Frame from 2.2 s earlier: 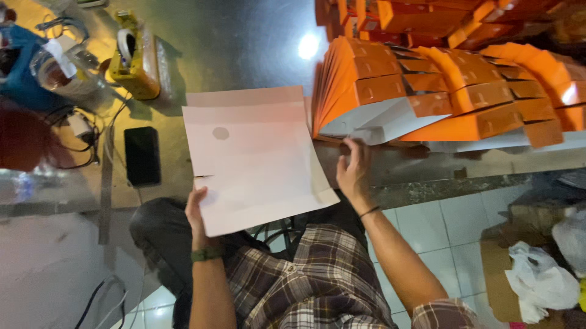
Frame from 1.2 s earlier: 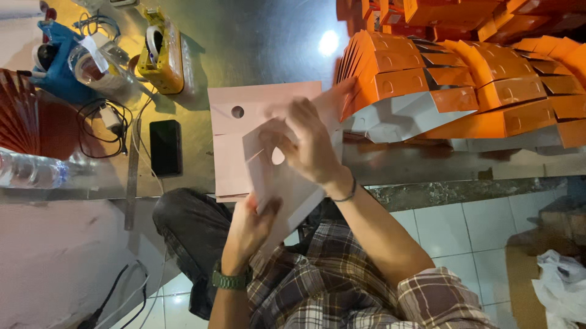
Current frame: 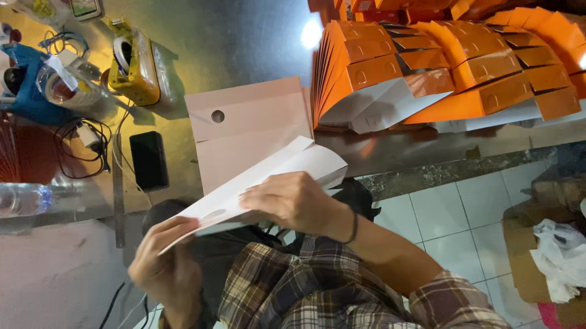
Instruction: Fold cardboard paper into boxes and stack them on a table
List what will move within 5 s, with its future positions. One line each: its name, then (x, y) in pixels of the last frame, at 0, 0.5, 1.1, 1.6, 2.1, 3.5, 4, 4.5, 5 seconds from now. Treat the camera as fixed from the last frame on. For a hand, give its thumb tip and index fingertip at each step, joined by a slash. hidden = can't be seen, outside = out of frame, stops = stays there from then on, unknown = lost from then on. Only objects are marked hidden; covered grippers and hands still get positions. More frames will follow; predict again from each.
orange and white cardboard box blank: (261, 186) (241, 196) (247, 167) (264, 160) (261, 156) (226, 162) (220, 166) (212, 154) (226, 166)
left hand: (187, 223)/(196, 224) (143, 234)/(154, 232) (210, 203)/(200, 194) (206, 207)/(208, 211) (227, 215)/(226, 207) (181, 219)/(209, 196) (173, 250)/(202, 190) (212, 213)/(205, 212) (199, 225)/(214, 234)
right hand: (247, 211)/(242, 207) (310, 171)/(305, 168) (285, 163)/(278, 159) (235, 190)/(231, 179) (239, 209)/(237, 195) (237, 257)/(209, 208) (239, 227)/(217, 192) (245, 194)/(244, 185) (237, 204)/(231, 191)

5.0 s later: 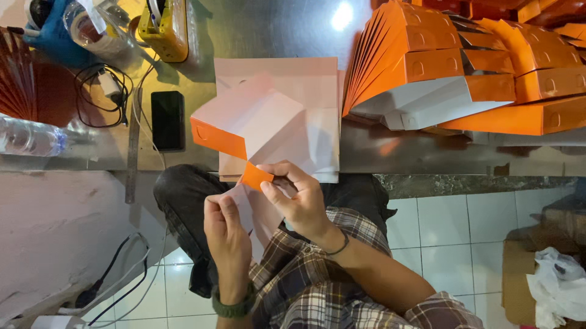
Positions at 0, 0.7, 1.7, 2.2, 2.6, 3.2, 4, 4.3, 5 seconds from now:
orange and white cardboard box blank: (258, 142) (281, 145) (291, 146) (306, 133) (280, 124) (288, 133) (293, 128) (295, 127) (294, 137)
left hand: (223, 198)/(235, 210) (243, 192)/(243, 212) (258, 207)/(256, 204) (273, 211)/(254, 168) (243, 181)/(248, 174) (249, 177)/(251, 190) (255, 181)/(260, 186) (260, 184)/(263, 191) (244, 184)/(234, 170)
right hand: (265, 184)/(260, 169) (262, 196)/(257, 202) (262, 203)/(261, 197) (266, 183)/(263, 174) (245, 208)/(252, 175) (259, 185)/(263, 177) (265, 186)/(266, 183) (264, 189)/(266, 183) (275, 173)/(280, 165)

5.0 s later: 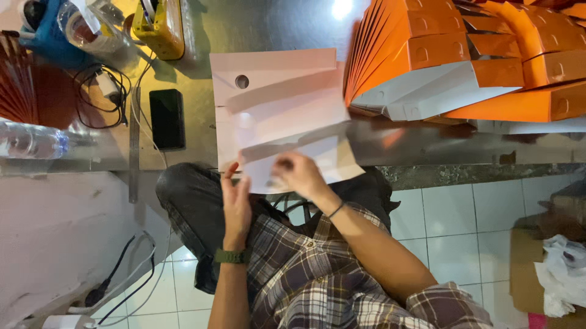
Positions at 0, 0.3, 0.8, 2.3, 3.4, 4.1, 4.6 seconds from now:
orange and white cardboard box blank: (293, 133) (263, 152) (285, 117) (246, 157) (238, 150) (243, 148) (235, 146)
left hand: (243, 181)/(233, 168) (185, 176)/(194, 163) (281, 157)/(280, 148) (296, 176)/(284, 142) (286, 168)/(265, 148) (287, 171)/(283, 158) (274, 164)/(262, 137)
right hand: (275, 169)/(280, 161) (333, 120)/(350, 113) (316, 144)/(314, 130) (288, 172)/(301, 161) (299, 158)/(295, 162) (288, 172)/(295, 163) (289, 163)/(296, 138)

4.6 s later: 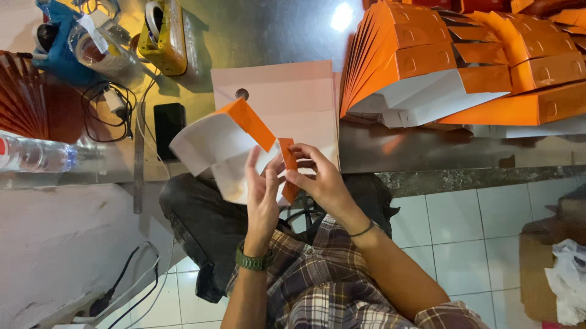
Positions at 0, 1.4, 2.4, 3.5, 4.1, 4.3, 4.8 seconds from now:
orange and white cardboard box blank: (233, 155) (231, 164) (224, 152) (462, 135) (414, 104) (413, 108) (412, 99)
left hand: (271, 172)/(259, 146) (298, 183)/(288, 166) (216, 175)/(232, 166) (250, 169)/(260, 159) (259, 170)/(266, 162) (261, 170)/(267, 163) (269, 172)/(273, 166)
right hand: (286, 171)/(292, 146) (287, 178)/(291, 171) (275, 196)/(275, 196) (379, 148)/(359, 143) (359, 124)/(354, 101) (357, 127)/(352, 107) (402, 128)/(397, 118)

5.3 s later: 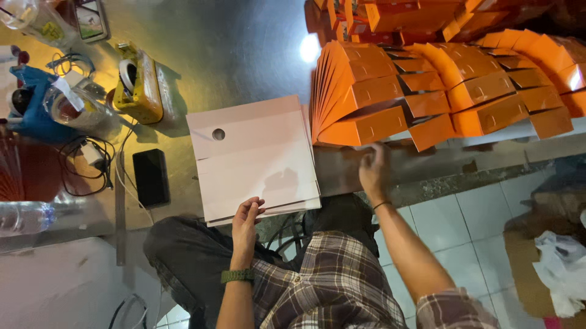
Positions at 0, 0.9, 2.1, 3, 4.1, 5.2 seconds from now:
orange and white cardboard box blank: (380, 126) (380, 105) (181, 57) (190, 53) stops
stack of nested orange boxes: (375, 91) (362, 73) (136, 21) (182, 81) stops
orange and white cardboard box blank: (253, 157) (253, 157) (253, 157) (253, 157) (256, 155) (273, 194)
left hand: (253, 205)/(256, 199) (278, 201)/(242, 187) (267, 200)/(235, 187) (278, 195)/(240, 183) (263, 208)/(267, 203) (245, 207)/(247, 203)
right hand: (366, 159)/(368, 144) (361, 136)/(360, 139) (198, 76)/(198, 74) (279, 207)/(276, 186) (281, 210)/(275, 187) (308, 231)/(300, 215)

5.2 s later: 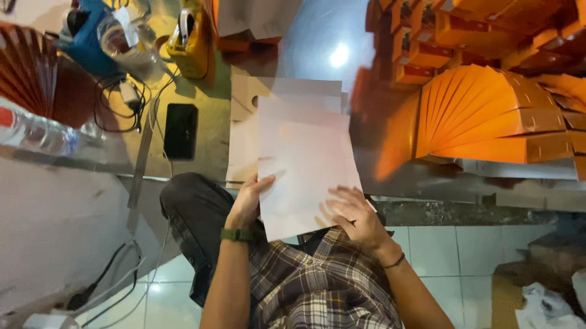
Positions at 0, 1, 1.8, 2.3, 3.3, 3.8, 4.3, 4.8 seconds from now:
orange and white cardboard box blank: (307, 169) (325, 179) (325, 188) (311, 178) (360, 160) (349, 154) (358, 165) (352, 166)
left hand: (274, 175)/(275, 173) (298, 209)/(267, 167) (261, 187)/(267, 192) (224, 185)/(236, 179) (278, 184)/(278, 182) (293, 185)/(295, 191) (308, 194)/(308, 193) (308, 203)/(309, 201)
right hand: (330, 215)/(326, 197) (318, 191)/(321, 179) (336, 195)/(340, 188) (386, 169)/(378, 170) (321, 185)/(320, 172) (308, 190)/(304, 184) (315, 196)/(312, 194) (315, 207)/(316, 201)

